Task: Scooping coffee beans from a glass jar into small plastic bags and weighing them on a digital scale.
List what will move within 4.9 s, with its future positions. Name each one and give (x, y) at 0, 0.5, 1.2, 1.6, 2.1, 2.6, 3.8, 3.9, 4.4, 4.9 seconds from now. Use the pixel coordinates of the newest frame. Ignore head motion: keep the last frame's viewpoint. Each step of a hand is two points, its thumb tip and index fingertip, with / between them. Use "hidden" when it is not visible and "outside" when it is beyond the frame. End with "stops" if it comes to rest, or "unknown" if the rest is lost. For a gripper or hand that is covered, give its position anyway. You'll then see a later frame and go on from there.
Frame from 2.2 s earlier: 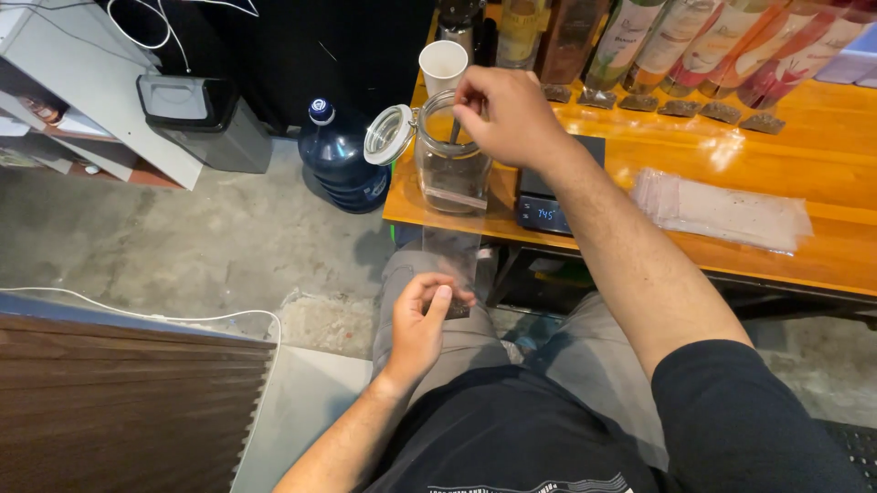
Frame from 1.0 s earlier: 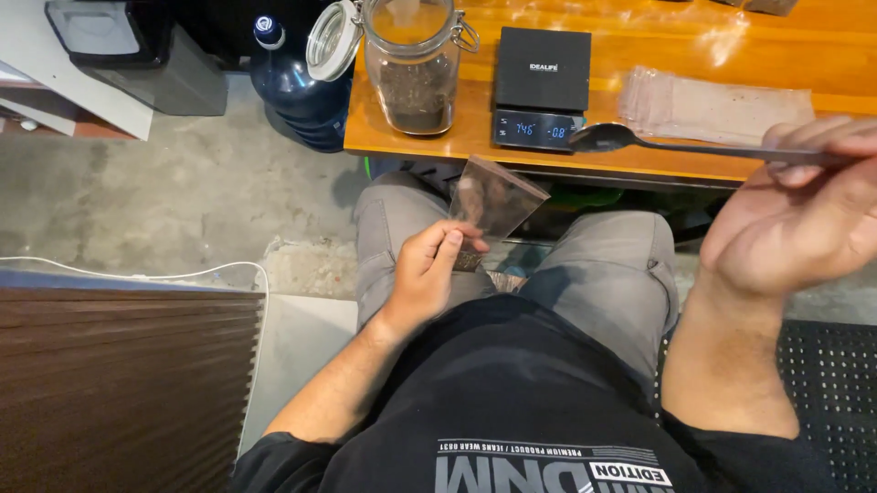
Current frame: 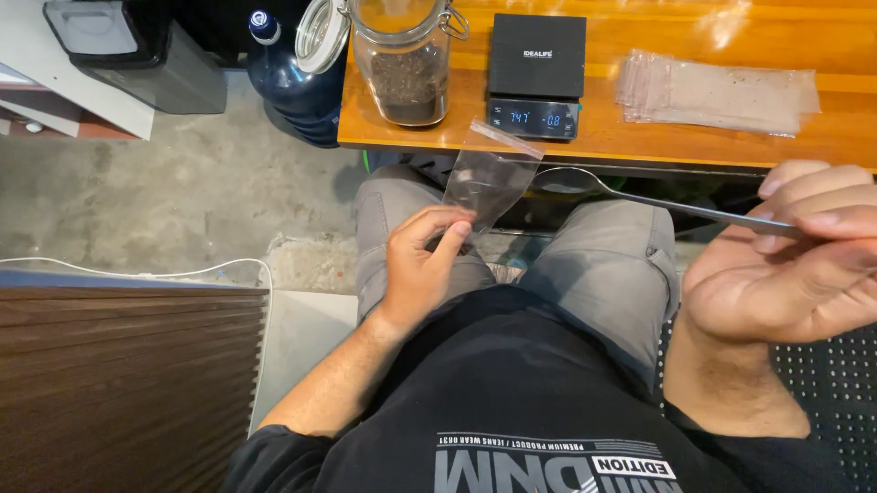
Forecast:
long metal spoon: (682, 208) (657, 211) (634, 216) (515, 219) (522, 221) (528, 211) (559, 174) (559, 173) (559, 48) (511, 36)
small clear plastic bag with coffee: (486, 181) (476, 219) (491, 217) (497, 225) (503, 222) (509, 217) (501, 218) (500, 218) (460, 196) (354, 161)
left hand: (464, 222)/(473, 220) (457, 230)/(462, 221) (480, 240)/(471, 241) (474, 229)/(506, 232) (477, 236)/(508, 242) (476, 234)/(501, 251) (460, 238)/(485, 247) (459, 236)/(485, 247) (449, 249)/(455, 226) (395, 210)/(390, 193)
right hand: (876, 248)/(802, 232) (825, 249)/(766, 229) (729, 207)/(691, 205) (534, 175)/(522, 189) (538, 174)/(530, 191) (542, 170)/(534, 192) (591, 114)/(581, 138) (591, 113)/(581, 138) outside/(611, 13) outside

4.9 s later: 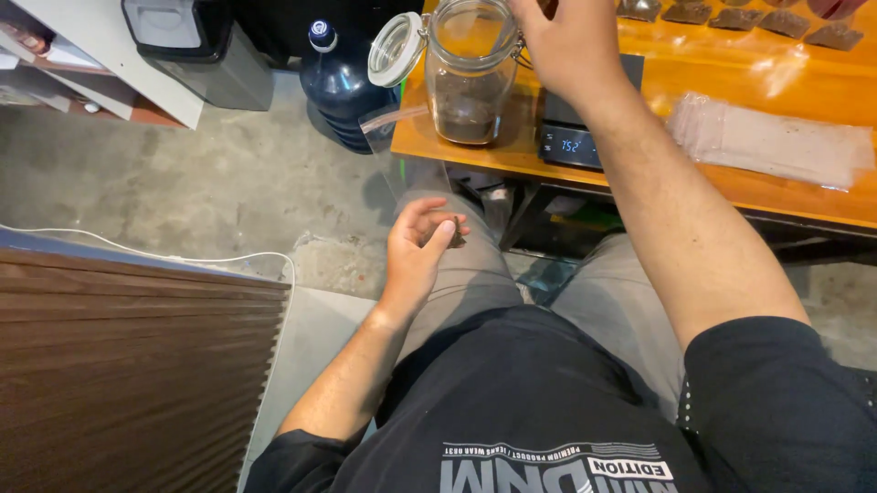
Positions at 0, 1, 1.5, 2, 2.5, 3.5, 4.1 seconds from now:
long metal spoon: (581, 66) (490, 31) stops
small clear plastic bag with coffee: (412, 171) (710, 165) (716, 118) (616, 76) stops
left hand: (450, 222)/(446, 205) (488, 263)/(493, 248) (491, 261)/(493, 247) (488, 257)/(488, 245) stops
right hand: outside/(539, 8) (721, 152)/(718, 153) (741, 103)/(740, 107) (657, 74)/(669, 63) (767, 115)/(770, 114) (734, 118)/(739, 108) (656, 95)/(654, 79)

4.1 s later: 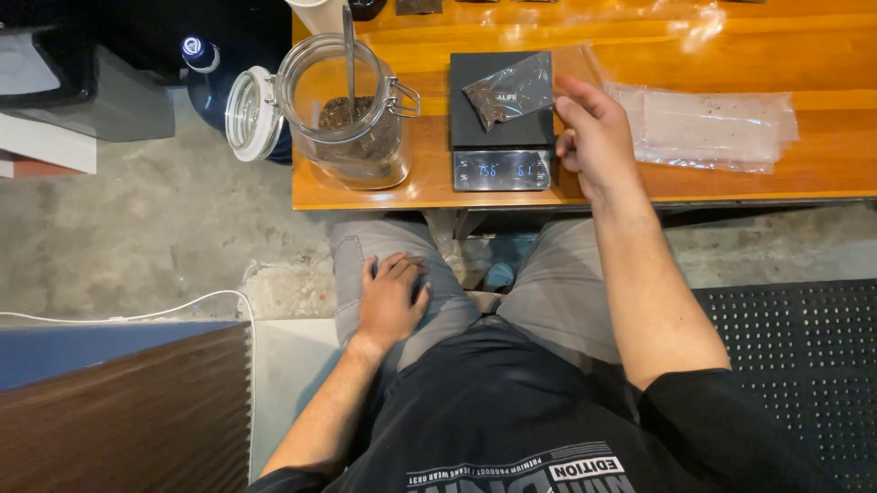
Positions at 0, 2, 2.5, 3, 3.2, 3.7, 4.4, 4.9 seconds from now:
small clear plastic bag with coffee: (521, 88) hidden (523, 13) (526, 13) outside outside stops

